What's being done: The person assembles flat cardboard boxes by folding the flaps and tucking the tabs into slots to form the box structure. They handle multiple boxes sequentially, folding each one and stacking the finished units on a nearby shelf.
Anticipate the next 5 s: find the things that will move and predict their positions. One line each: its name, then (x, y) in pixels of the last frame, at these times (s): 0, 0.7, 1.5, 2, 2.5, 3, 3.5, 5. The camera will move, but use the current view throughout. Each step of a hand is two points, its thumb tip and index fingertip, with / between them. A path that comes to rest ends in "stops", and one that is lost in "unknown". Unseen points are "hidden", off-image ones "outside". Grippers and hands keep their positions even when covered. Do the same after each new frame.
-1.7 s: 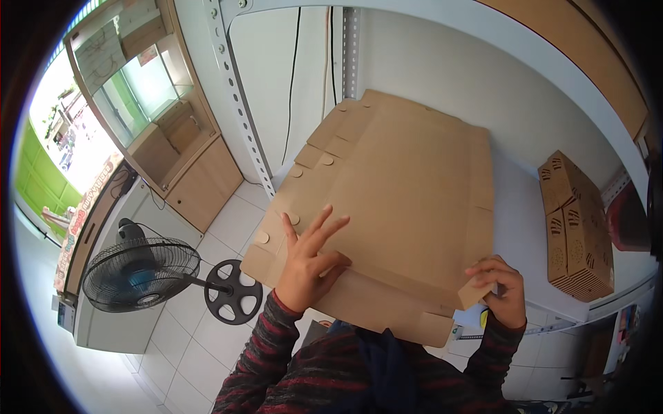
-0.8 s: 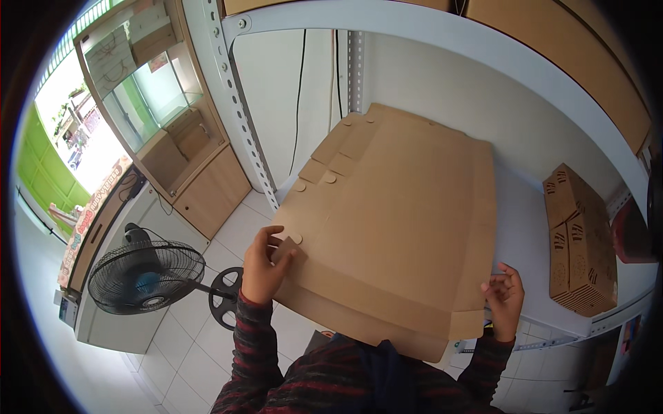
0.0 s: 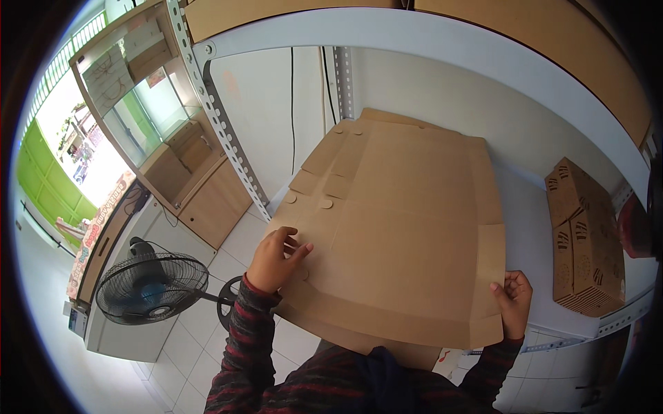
brown cardboard donut box: (399, 217) (411, 223) (403, 217) (412, 212) (405, 218) (410, 216) (407, 214) (407, 205)
left hand: (310, 247)/(294, 235) (347, 273)/(342, 232) (327, 204)/(316, 191) (378, 205)/(363, 194) (340, 160)/(329, 162) (399, 177)/(370, 185) (351, 153)/(348, 146) (381, 253)/(381, 211)
right hand: (493, 284)/(501, 274) (513, 292)/(498, 262) (511, 218)/(508, 219) (461, 208)/(473, 219) (489, 181)/(487, 180) (457, 184)/(459, 195) (483, 183)/(477, 181) (524, 224)/(519, 195)

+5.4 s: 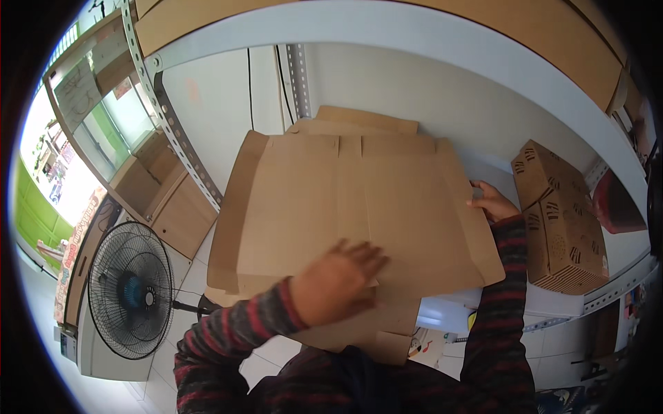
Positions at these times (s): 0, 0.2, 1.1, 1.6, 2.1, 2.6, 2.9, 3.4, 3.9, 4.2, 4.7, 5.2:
brown cardboard donut box: (354, 205) (358, 203) (361, 216) (358, 221) (370, 202) (333, 191) (324, 189) (324, 187) (323, 188) (325, 188) (328, 191) (335, 200)
left hand: (374, 304)/(381, 256) (439, 314)/(450, 272) (463, 321)/(468, 308) (407, 328)/(429, 311) (346, 283)/(364, 278) (296, 319)/(309, 306) (303, 310)/(305, 305) (295, 288)/(286, 298) (310, 308)/(297, 312) (286, 286)/(259, 258) (333, 288)/(310, 245) (266, 249)/(276, 233)
right hand: (467, 202)/(467, 184) (469, 201)/(466, 182) (471, 177)/(468, 171) (473, 180)/(470, 183) (497, 180)/(499, 175) (471, 223)/(461, 198) (468, 221)/(457, 186) (438, 205)/(448, 202) (458, 179)/(466, 196) (448, 199)/(449, 185) (423, 229)/(420, 210) (478, 202)/(472, 209)

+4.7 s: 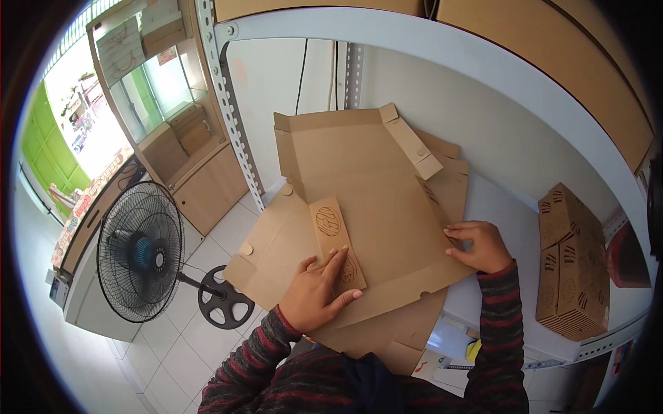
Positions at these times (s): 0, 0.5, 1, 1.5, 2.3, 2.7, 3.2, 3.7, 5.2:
brown cardboard donut box: (368, 197) (375, 207) (366, 225) (363, 201) (365, 205) (366, 232) (372, 236) (400, 225) (412, 220)
left hand: (357, 291)/(342, 246) (295, 241)/(310, 228) (286, 258)/(277, 254) (288, 227)/(270, 207) (282, 227)/(266, 211) (270, 262)/(262, 257) (270, 340)/(267, 291) (273, 189)/(284, 160) (296, 262)/(270, 255)
right hand: (450, 250)/(450, 232) (506, 234)/(499, 239) (458, 240)/(452, 216) (445, 221)/(455, 204) (461, 223)/(467, 211) (473, 237)/(469, 232) (458, 206)/(459, 201) (499, 219)/(494, 202) (525, 215)/(520, 196)

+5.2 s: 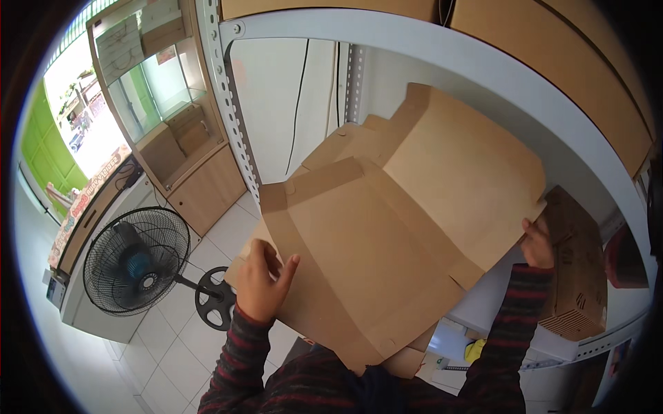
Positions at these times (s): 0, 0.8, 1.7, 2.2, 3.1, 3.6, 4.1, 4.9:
brown cardboard donut box: (414, 223) (396, 224) (415, 210) (373, 207) (357, 218) (353, 215) stops
left hand: (298, 264)/(272, 257) (278, 176)/(292, 155) (303, 203)/(311, 200) (271, 226)/(280, 220) (433, 314)/(449, 290) (442, 294)/(445, 283) (437, 282)/(441, 278) (434, 296)/(451, 288)
right hand: (525, 218)/(520, 199) (508, 221)/(498, 214) (502, 228)/(499, 215) (489, 212)/(486, 198) (483, 308)/(488, 288) (453, 296)/(459, 291) (446, 317)/(448, 315) (451, 306)/(451, 308)

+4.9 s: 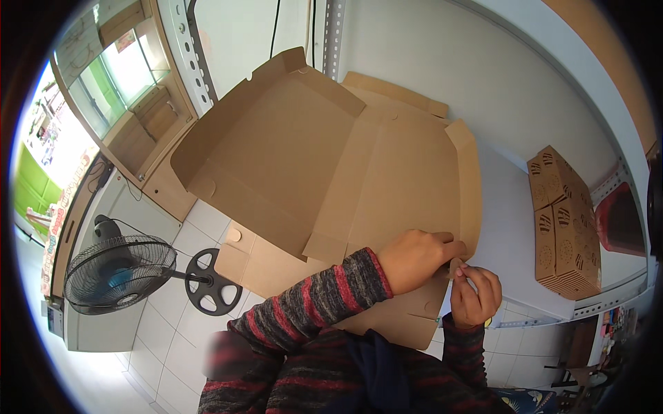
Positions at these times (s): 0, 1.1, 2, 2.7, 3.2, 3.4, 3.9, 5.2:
brown cardboard donut box: (342, 181) (346, 183) (346, 187) (388, 188) (388, 193) (388, 190) (393, 200) (395, 189)
left hand: (441, 261)/(458, 252) (447, 262)/(444, 255) (217, 253)/(223, 237) (270, 310)/(286, 267) (281, 295)/(288, 285) (284, 284)/(286, 278) (318, 296)/(321, 289) (317, 286)/(319, 276)
right hand: (458, 271)/(460, 273) (458, 265)/(461, 264) (402, 278)/(404, 252) (473, 239)/(479, 221) (351, 307)/(346, 295) (353, 294)/(350, 287) (353, 312)/(355, 312) (346, 282)/(345, 264)

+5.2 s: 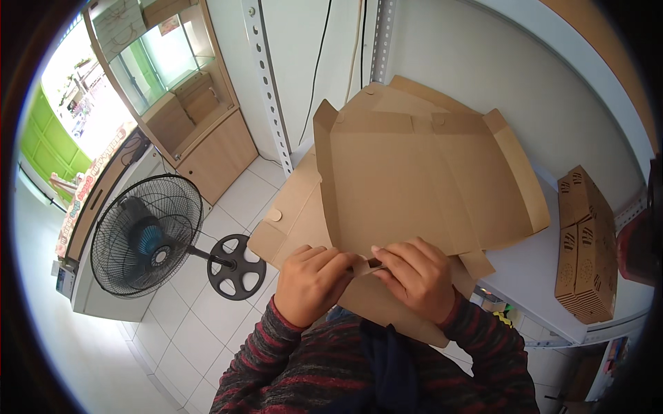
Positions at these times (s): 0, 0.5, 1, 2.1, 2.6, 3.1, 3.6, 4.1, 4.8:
brown cardboard donut box: (435, 186) (437, 184) (426, 174) (420, 176) (421, 175) (379, 165) (392, 164) (397, 161) (395, 159)
left hand: (350, 273)/(355, 262) (346, 259)/(346, 254) (320, 229)/(326, 216) (412, 243)/(414, 238) (401, 260)/(404, 250) (371, 243)/(373, 235) (377, 216)/(372, 216) (383, 209)/(380, 210) (380, 209)/(377, 211)
right hand: (379, 272)/(382, 253) (381, 266)/(379, 247) (479, 265)/(490, 238) (456, 272)/(455, 263) (429, 278)/(423, 269) (406, 255)/(398, 246) (396, 257)/(396, 255) (400, 246)/(400, 244) (399, 244)/(397, 238)

